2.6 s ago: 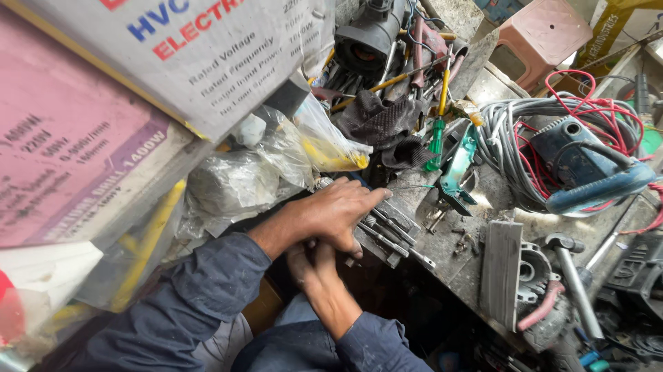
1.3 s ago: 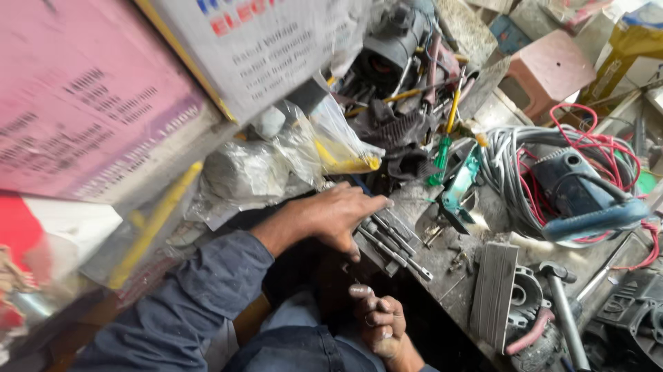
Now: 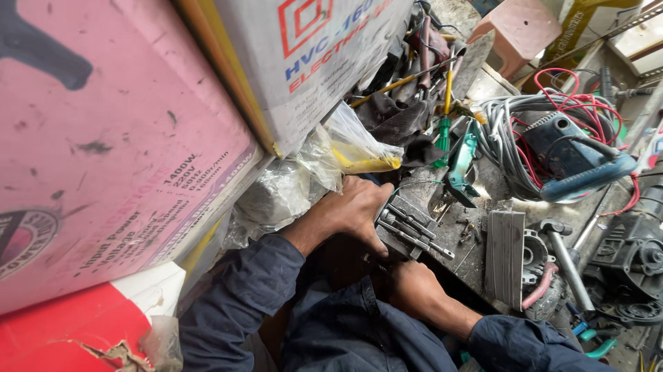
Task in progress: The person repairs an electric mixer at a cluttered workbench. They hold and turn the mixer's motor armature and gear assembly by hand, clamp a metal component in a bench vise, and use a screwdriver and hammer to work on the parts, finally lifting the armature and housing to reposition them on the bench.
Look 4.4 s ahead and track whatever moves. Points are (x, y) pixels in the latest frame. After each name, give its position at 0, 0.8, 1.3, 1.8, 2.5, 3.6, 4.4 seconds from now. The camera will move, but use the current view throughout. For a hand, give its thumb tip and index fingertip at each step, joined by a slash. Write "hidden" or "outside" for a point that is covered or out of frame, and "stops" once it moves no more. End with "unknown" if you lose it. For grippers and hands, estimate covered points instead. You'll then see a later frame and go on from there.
thin steel rod: hidden (399, 279) (435, 272) (431, 263) (428, 260) (434, 291) (448, 230)
right hand: (389, 288)/(398, 289) (406, 292)/(414, 302) (430, 282)/(421, 280) (425, 263)/(413, 260) (419, 267)/(414, 267) (414, 307)/(426, 286) (462, 189)/(450, 192)

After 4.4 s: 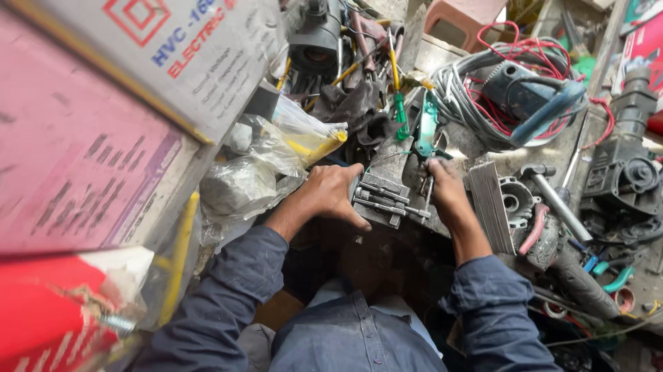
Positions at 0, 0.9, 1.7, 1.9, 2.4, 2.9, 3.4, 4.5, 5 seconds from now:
thin steel rod: (428, 193) (425, 205) (413, 248) (412, 249) (431, 191) (430, 196) (424, 219) hidden (431, 198)
right hand: (430, 152)/(420, 158) (422, 200)/(418, 196) (391, 280)/(390, 264) (390, 271)/(390, 262) (444, 131)/(431, 143) (425, 203)/(426, 172) (423, 211)/(411, 233) (395, 242)/(401, 252) (436, 123)/(436, 131)

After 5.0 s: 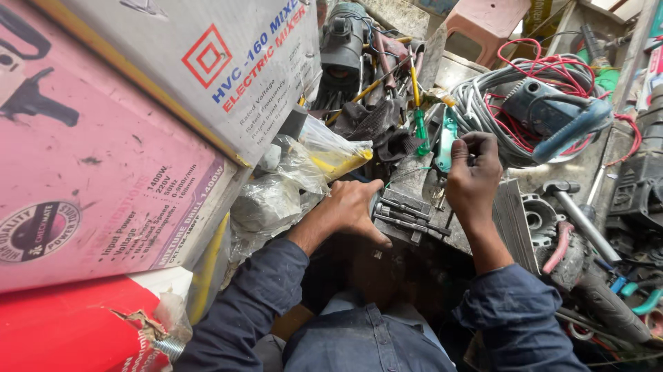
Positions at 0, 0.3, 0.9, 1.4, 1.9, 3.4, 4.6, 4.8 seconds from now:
thin steel rod: (451, 215) (455, 207) (449, 216) (440, 252) (439, 256) (438, 264) (466, 203) (439, 272)
left hand: (386, 245)/(371, 198) (385, 246)/(370, 199) (373, 236)/(372, 195) (381, 206)/(383, 187) (374, 229)/(380, 189) (397, 235)/(377, 186) stops
right hand: (457, 141)/(456, 148) (452, 214)/(450, 177) (436, 213)/(445, 203) (448, 245)/(434, 281) (436, 264)/(421, 278) (423, 231)/(425, 252) (455, 184)/(451, 205) (414, 275)/(428, 271)

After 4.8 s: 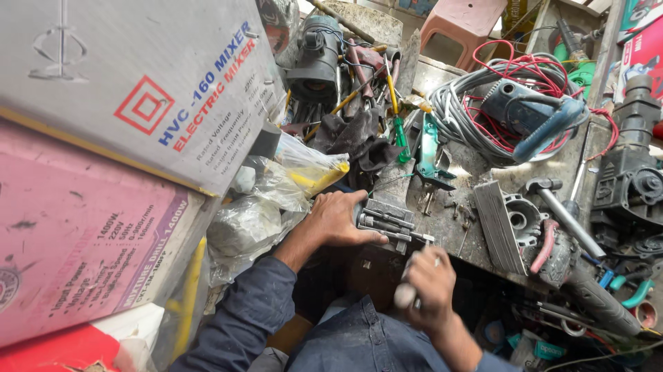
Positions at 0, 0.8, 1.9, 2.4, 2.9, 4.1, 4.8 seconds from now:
thin steel rod: (421, 279) (422, 248) (432, 251) (423, 266) (424, 265) (411, 276) (399, 281)
left hand: (381, 243)/(362, 195) (381, 243)/(361, 194) (382, 243)/(364, 198) (380, 242)/(358, 205) stops
right hand: (395, 283)/(411, 277) (404, 250)/(405, 244) (422, 253)/(416, 237) (405, 309)/(393, 295) (403, 306)/(393, 293) (443, 284)/(435, 279) (403, 284)/(399, 274)

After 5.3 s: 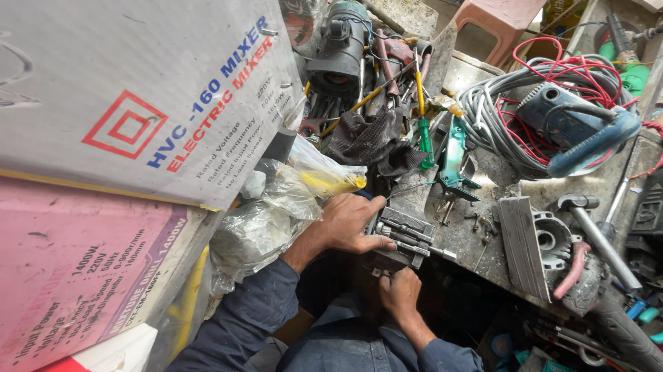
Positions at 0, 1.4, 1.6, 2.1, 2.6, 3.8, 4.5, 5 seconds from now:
thin steel rod: (387, 275) (465, 244) (457, 244) (444, 280) (447, 281) (457, 240) (458, 266) (403, 290)
right hand: (384, 267)/(385, 267) (452, 243)/(446, 260) (448, 246)/(452, 255) (443, 303)/(426, 306) (442, 301)/(427, 308) (463, 237)/(451, 224) (452, 264)/(450, 256) (410, 304)/(414, 293)

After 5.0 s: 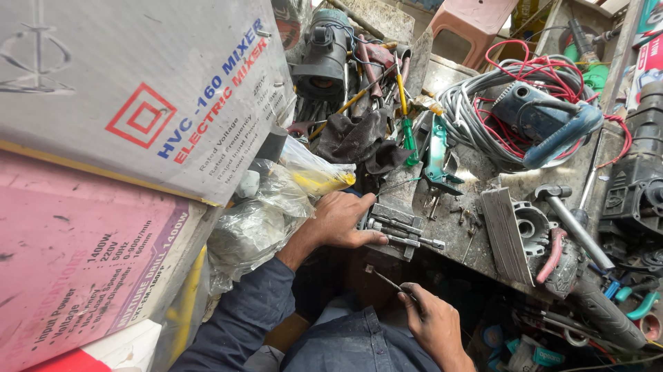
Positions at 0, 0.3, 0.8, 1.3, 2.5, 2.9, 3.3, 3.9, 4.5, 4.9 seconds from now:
armature and gear assembly with metal puller: (392, 229) (392, 229) (391, 232) (393, 233) (393, 235) (393, 234) (392, 232) (387, 229) (403, 230) (411, 230)
thin steel rod: (394, 284) (398, 282) (373, 271) (375, 274) (391, 279) (418, 285) (455, 280) (434, 207) (459, 190) (493, 201)
left hand: (384, 242)/(361, 211) (384, 242)/(361, 209) (383, 244)/(360, 209) (386, 247)/(364, 209) (384, 247)/(361, 215) (384, 247)/(362, 214) (383, 246)/(361, 214) (375, 245)/(370, 203) (393, 251)/(381, 209) (405, 251)/(389, 219)
right hand: (402, 297)/(405, 287) (400, 290)/(402, 281) (366, 256)/(356, 251) (373, 273)/(365, 259) (394, 286)/(394, 278) (417, 288)/(422, 301) (454, 279)/(447, 272) (412, 227)/(421, 222) (437, 223)/(445, 217) (502, 207)/(489, 211)

